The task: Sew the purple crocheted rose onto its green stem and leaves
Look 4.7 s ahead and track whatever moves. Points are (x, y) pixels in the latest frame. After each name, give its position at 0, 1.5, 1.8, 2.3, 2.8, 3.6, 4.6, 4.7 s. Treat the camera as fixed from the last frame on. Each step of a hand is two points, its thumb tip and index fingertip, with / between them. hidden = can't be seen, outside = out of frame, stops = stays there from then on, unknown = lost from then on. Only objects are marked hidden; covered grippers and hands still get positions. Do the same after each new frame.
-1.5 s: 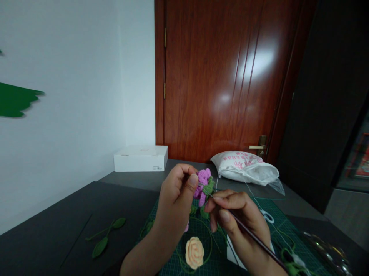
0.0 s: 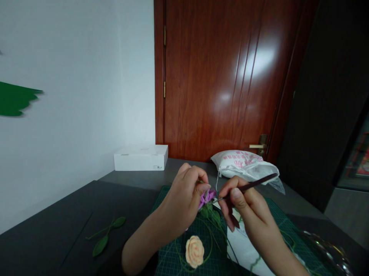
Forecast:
purple crocheted rose with green stem: (208, 197) (217, 188) (215, 186) (217, 183) (215, 182) (218, 184) (223, 184) (219, 183)
dark-handled crochet hook: (247, 187) (266, 185) (252, 183) (257, 185) (245, 199) (257, 190) (255, 196) (249, 198)
left hand: (203, 184)/(207, 189) (214, 195)/(215, 193) (211, 189)/(211, 188) (210, 187)/(214, 186) (209, 186)/(211, 185) (211, 187)/(215, 186) (213, 188)/(223, 186) (211, 188)/(219, 182)
right hand: (228, 188)/(221, 198) (247, 182)/(237, 188) (246, 177)/(238, 193) (227, 194)/(229, 189) (221, 199)/(221, 203) (226, 193)/(226, 186) (227, 193)/(228, 195) (226, 193)/(225, 195)

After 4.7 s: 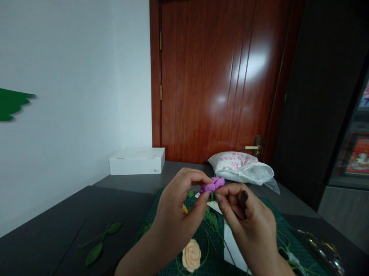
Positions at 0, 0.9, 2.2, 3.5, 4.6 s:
purple crocheted rose with green stem: (213, 186) (207, 190) (204, 190) (209, 199) (211, 189)
dark-handled crochet hook: (242, 200) (235, 203) (240, 187) (233, 187) (262, 184)
left hand: (205, 191)/(213, 185) (199, 190)/(206, 194) (201, 195)/(209, 190) (211, 201)/(220, 191) (209, 195)/(204, 193)
right hand: (220, 196)/(220, 198) (213, 199)/(210, 202) (216, 192)/(222, 203) (212, 192)/(216, 197) (253, 174)/(240, 189)

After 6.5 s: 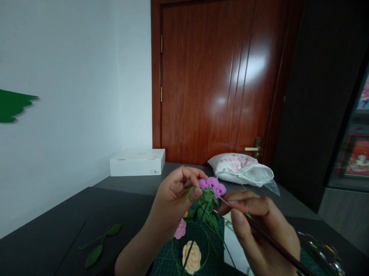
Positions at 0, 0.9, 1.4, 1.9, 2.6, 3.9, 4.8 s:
purple crocheted rose with green stem: (211, 191) (207, 195) (208, 197) (208, 199) (208, 199) (215, 192) (213, 192)
dark-handled crochet hook: (265, 236) (249, 240) (238, 246) (252, 234) (246, 235) (254, 239) (256, 236)
left hand: (205, 190)/(198, 191) (202, 182)/(198, 187) (203, 183)/(198, 188) (204, 184)/(199, 188) (205, 186)/(200, 189) (205, 199)/(215, 212) (206, 196)/(206, 203)
right hand: (232, 212)/(232, 214) (221, 217)/(217, 221) (215, 219)/(209, 225) (224, 216)/(222, 220) (224, 218)/(222, 225) (233, 220)/(234, 220) (229, 218)/(229, 220)

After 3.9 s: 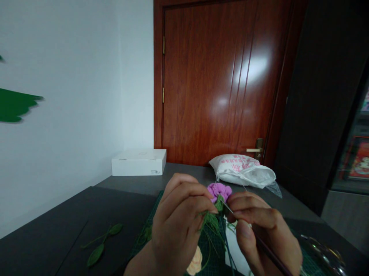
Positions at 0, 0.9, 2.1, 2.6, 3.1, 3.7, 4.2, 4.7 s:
purple crocheted rose with green stem: (219, 194) (217, 194) (216, 190) (219, 196) (219, 200) (219, 210) (220, 209) (223, 221)
dark-handled crochet hook: (259, 242) (261, 239) (258, 239) (279, 231) (290, 231) (256, 220) (253, 217) (245, 217)
left hand: (209, 201)/(219, 214) (210, 198)/(211, 205) (210, 196)/(212, 185) (213, 193)/(208, 184) (213, 194)/(208, 186) (216, 204)/(212, 193) (218, 206)/(216, 194) (222, 210)/(219, 207)
right hand: (237, 222)/(238, 223) (233, 220)/(234, 222) (232, 217)/(229, 219) (241, 214)/(233, 212) (246, 207)/(241, 209) (224, 195)/(227, 204) (223, 189)/(225, 198) (222, 193)/(223, 201)

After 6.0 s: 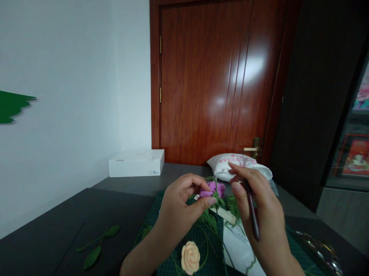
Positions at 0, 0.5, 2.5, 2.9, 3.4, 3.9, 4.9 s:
purple crocheted rose with green stem: (213, 193) (202, 179) (218, 271) (216, 271) (213, 268) (212, 265) (212, 265)
dark-handled crochet hook: (252, 205) hidden hidden (226, 245) stops
ball of green yarn: (232, 205) (232, 205) (232, 205) (232, 205) (232, 205) (247, 220) (311, 166)
long flat cream packet: (225, 215) (225, 215) (225, 215) (225, 215) (225, 215) (225, 215) (222, 223)
left hand: (214, 200)/(209, 194) (198, 185)/(196, 186) (213, 266)/(214, 263) (205, 268)/(213, 261) (199, 265)/(212, 261) (196, 252)/(206, 244) (192, 172)/(190, 176)
right hand: (236, 186)/(230, 171) (218, 215)/(221, 220) unknown

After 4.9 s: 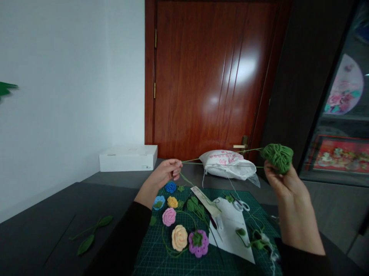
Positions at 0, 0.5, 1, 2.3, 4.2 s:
ball of green yarn: (278, 157) (267, 163) (258, 168) (209, 198) (209, 198)
long flat cream packet: (206, 202) (196, 206) stops
small glue tube: hidden (148, 187) (170, 186) (180, 196) (130, 207)
left hand: (183, 164)/(181, 168) (151, 146)/(150, 148) (157, 149)/(156, 149) (184, 155)/(183, 157) (157, 155)/(161, 154)

